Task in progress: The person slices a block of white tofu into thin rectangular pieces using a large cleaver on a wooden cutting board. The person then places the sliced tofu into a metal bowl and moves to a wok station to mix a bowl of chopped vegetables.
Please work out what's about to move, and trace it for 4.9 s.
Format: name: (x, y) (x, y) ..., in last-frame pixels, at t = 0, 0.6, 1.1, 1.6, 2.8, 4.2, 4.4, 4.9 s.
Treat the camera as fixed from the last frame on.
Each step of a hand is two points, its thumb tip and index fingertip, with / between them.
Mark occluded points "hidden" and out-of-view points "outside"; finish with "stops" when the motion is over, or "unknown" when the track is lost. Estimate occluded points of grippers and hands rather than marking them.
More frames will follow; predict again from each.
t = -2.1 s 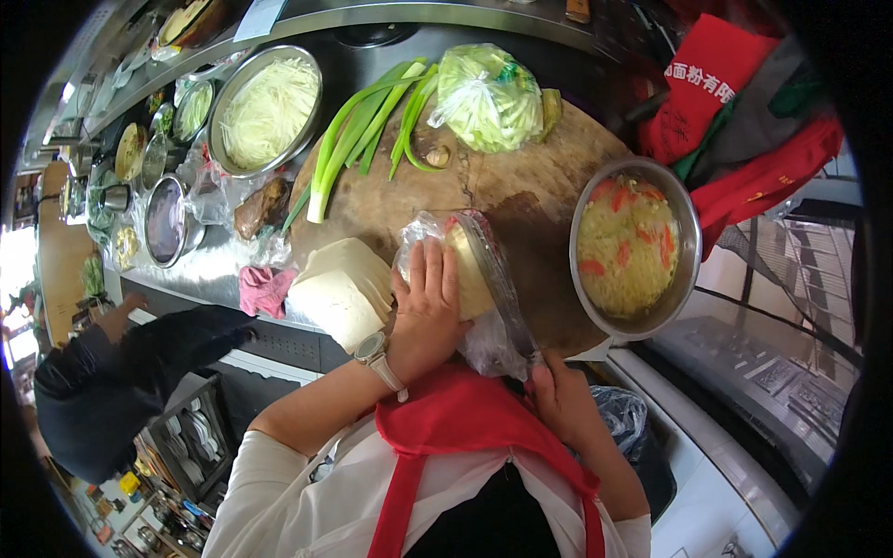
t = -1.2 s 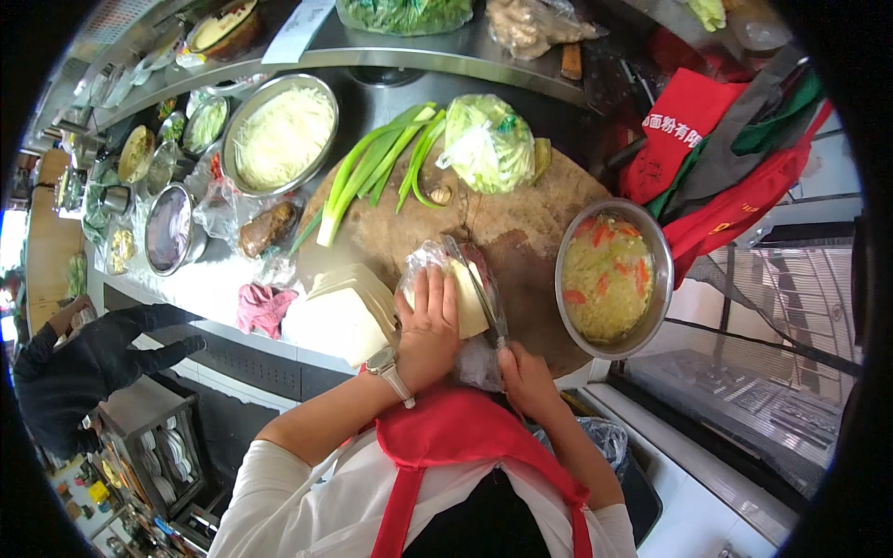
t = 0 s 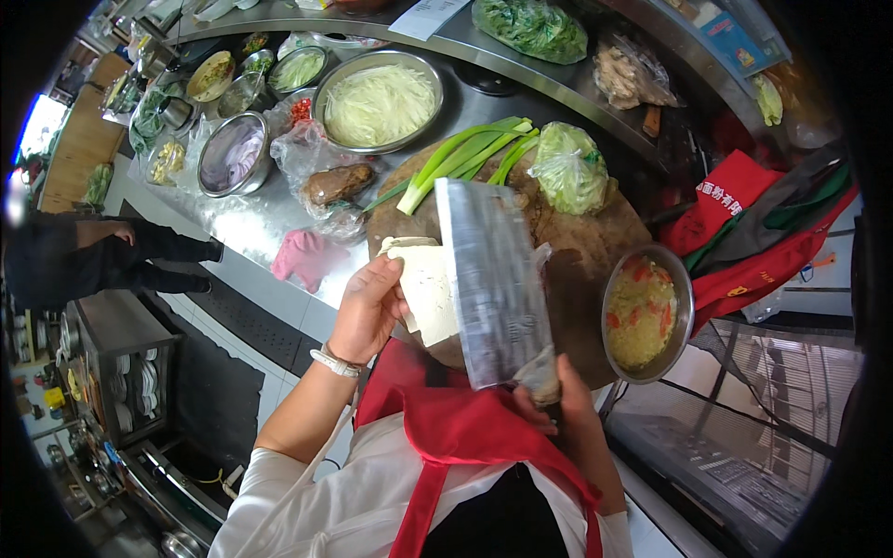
large cleaver: (495, 287) (596, 300) (570, 319) (550, 318) (530, 307) (526, 293) (559, 278) (571, 298)
tofu block in clear plastic bag: (501, 323) (501, 323) (520, 298) (514, 300) (511, 300) (497, 295) stops
thin tofu slice: hidden hidden hidden hidden hidden (424, 302) (407, 290) (417, 315)
left hand: (395, 260)/(414, 260) (381, 257)/(379, 234) (509, 339)/(523, 275) (498, 337)/(511, 273) (501, 337)/(511, 276) (408, 285)/(413, 281) (394, 279)/(401, 270) (486, 258)/(466, 232)
right hand: (562, 348)/(534, 408) (621, 373)/(586, 417) (570, 394)/(559, 386) (553, 392)/(549, 383) (533, 364)/(535, 360) (585, 360)/(550, 424) (589, 366)/(553, 398) (547, 366)/(570, 341)

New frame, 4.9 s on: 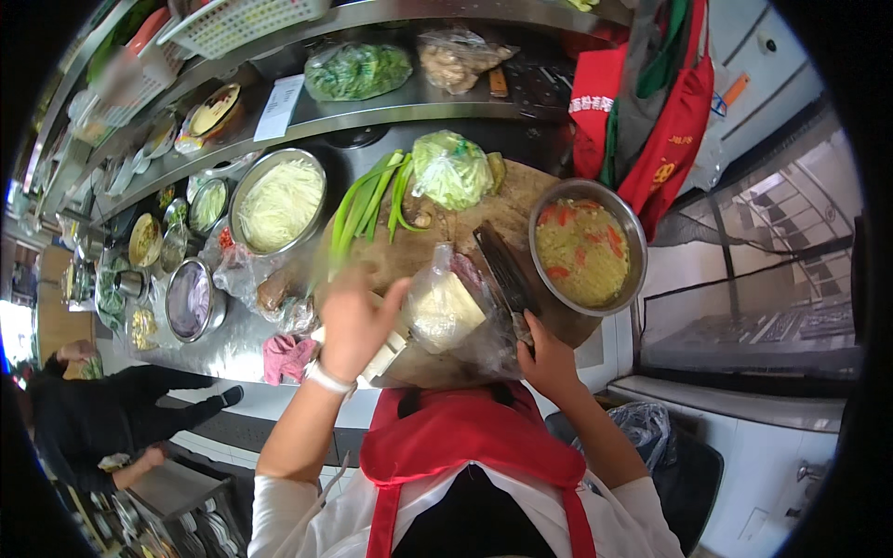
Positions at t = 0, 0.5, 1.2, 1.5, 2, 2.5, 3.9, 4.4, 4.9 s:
tofu block in clear plastic bag: (448, 307) (451, 310) (479, 325) (491, 395) (477, 483) (341, 513) (308, 389) (277, 348) hidden
steel refrigerator door: hidden hidden hidden hidden hidden (197, 518) (189, 381) stops
left hand: (399, 284)/(374, 273) (438, 240)/(447, 241) (477, 395)/(449, 407) (531, 477)/(507, 466) (463, 489)/(448, 483) (309, 539)/(304, 534) (223, 401)/(219, 398) (225, 432)/(226, 425) (222, 433)/(229, 428)
right hand: (521, 344)/(530, 311) (527, 341)/(543, 334) (583, 345)/(570, 345) (558, 421)/(557, 416) (520, 487)/(512, 464) (347, 514)/(334, 501) (302, 389)/(299, 393) (269, 357)/(268, 360) (213, 328)/(216, 327)

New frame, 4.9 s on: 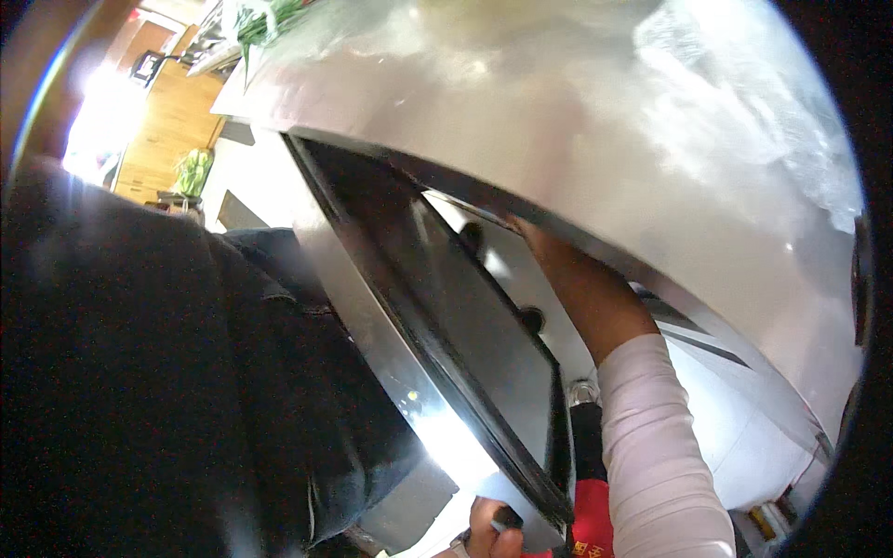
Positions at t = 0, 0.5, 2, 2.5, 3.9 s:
steel refrigerator door: (440, 335) (629, 338) hidden hidden hidden
left hand: (516, 522)/(522, 492) (665, 426)/(631, 378) outside outside (149, 488)/(149, 488)
right hand: (492, 186)/(489, 188) (666, 533)/(661, 529) outside outside (121, 474)/(125, 469)

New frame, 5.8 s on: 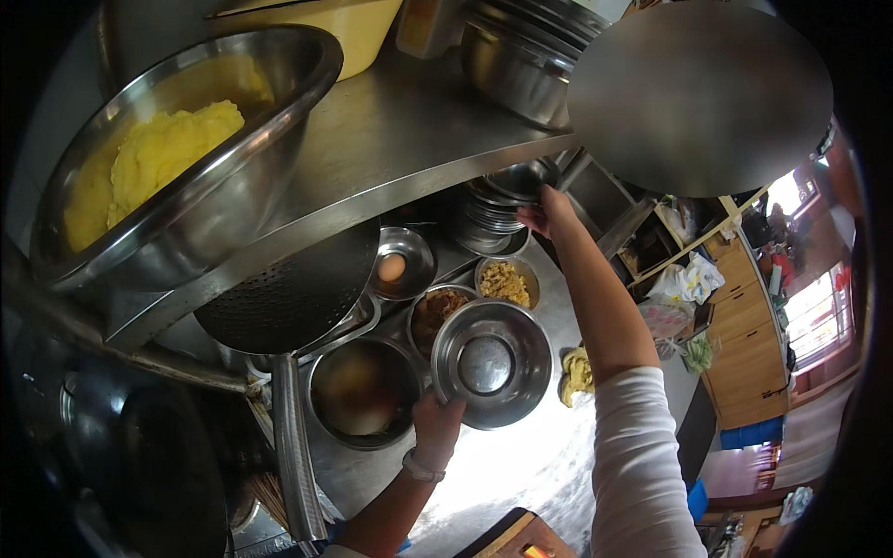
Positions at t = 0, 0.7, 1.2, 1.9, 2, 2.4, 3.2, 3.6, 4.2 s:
small steel bowl: (491, 363) (499, 493) (291, 543) outside outside outside hidden hidden hidden
left hand: (457, 398)/(457, 392) (448, 498)/(450, 510) (303, 548)/(314, 540) outside outside outside unknown
right hand: (541, 183)/(530, 195) (595, 527)/(579, 512) outside outside outside unknown

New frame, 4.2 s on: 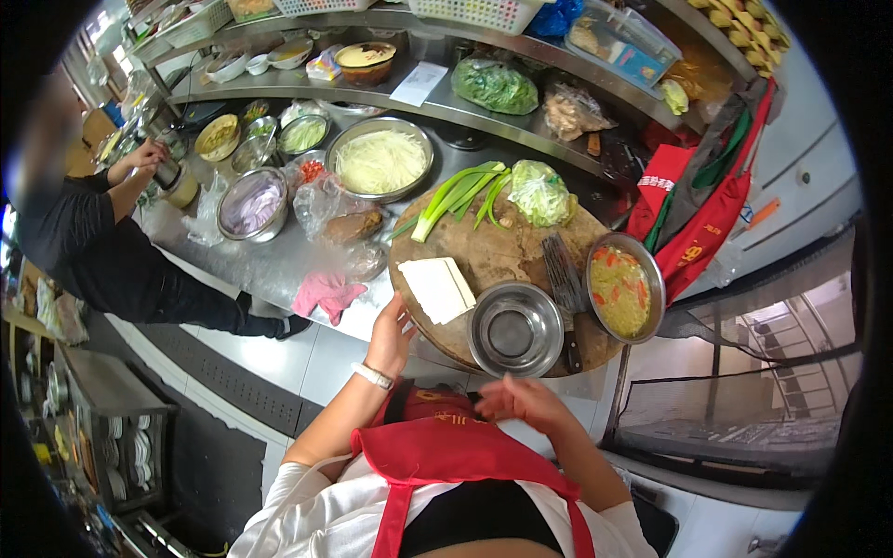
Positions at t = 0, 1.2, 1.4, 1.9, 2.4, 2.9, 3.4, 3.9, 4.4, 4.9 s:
stack of tofu slices: (435, 289) (430, 295) (418, 291) (522, 323) (523, 323) (529, 319) stops
stack of tofu slices: (430, 276) (430, 276) (430, 276) (430, 276) (430, 276) (436, 282) (428, 288) (503, 310) (552, 342) (572, 343)
left hand: (397, 293)/(410, 295) (423, 281)/(436, 273) (400, 285)/(419, 275) (505, 295)/(526, 303) (479, 307)/(483, 311) (413, 292)/(420, 293) (401, 295)/(414, 293) (460, 298)/(479, 293) (525, 344)/(537, 304) (519, 341)/(530, 306)
right hand: (513, 366)/(489, 378) (432, 287)/(449, 256) (414, 294)/(435, 250) (526, 317)/(543, 309) (531, 326)/(561, 307) (434, 273)/(456, 274) (429, 290)/(447, 273) (508, 314)/(532, 297) (571, 346)/(565, 336) (590, 345)/(581, 334)

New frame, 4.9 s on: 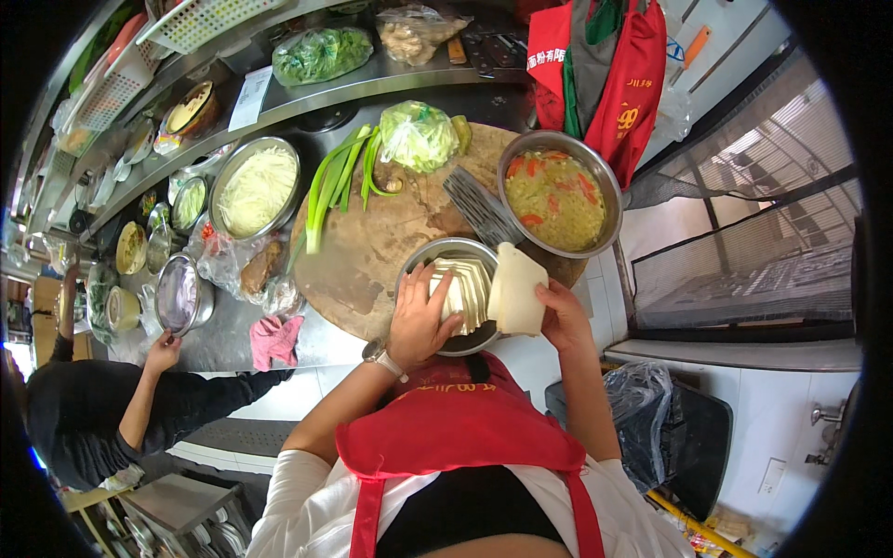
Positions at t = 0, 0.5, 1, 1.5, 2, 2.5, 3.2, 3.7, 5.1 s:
stack of tofu slices: (452, 297) (452, 297) (432, 300) (368, 270) (374, 241) (374, 241) (374, 241) hidden hidden
stack of tofu slices: (516, 290) (472, 286) (470, 286) (402, 250) (388, 205) (388, 205) (388, 205) hidden hidden
small steel bowl: (452, 296) (455, 294) (452, 295) (386, 263) (384, 227) (384, 227) (384, 227) hidden hidden
steel bowl of chopped vegetables: (558, 194) (558, 194) (558, 194) (558, 194) (557, 195) (530, 214) outside outside outside
left hand: (455, 314)/(448, 272) (433, 304)/(417, 268) (411, 321)/(416, 320) (356, 301)/(356, 296) (380, 282)/(388, 284) (416, 348)/(433, 337) outside outside outside
right hand: (538, 285)/(526, 272) (497, 291)/(497, 269) (506, 295)/(511, 269) (450, 275)/(451, 254) (575, 241)/(561, 244) (580, 269)/(566, 257) outside/(278, 551) outside outside

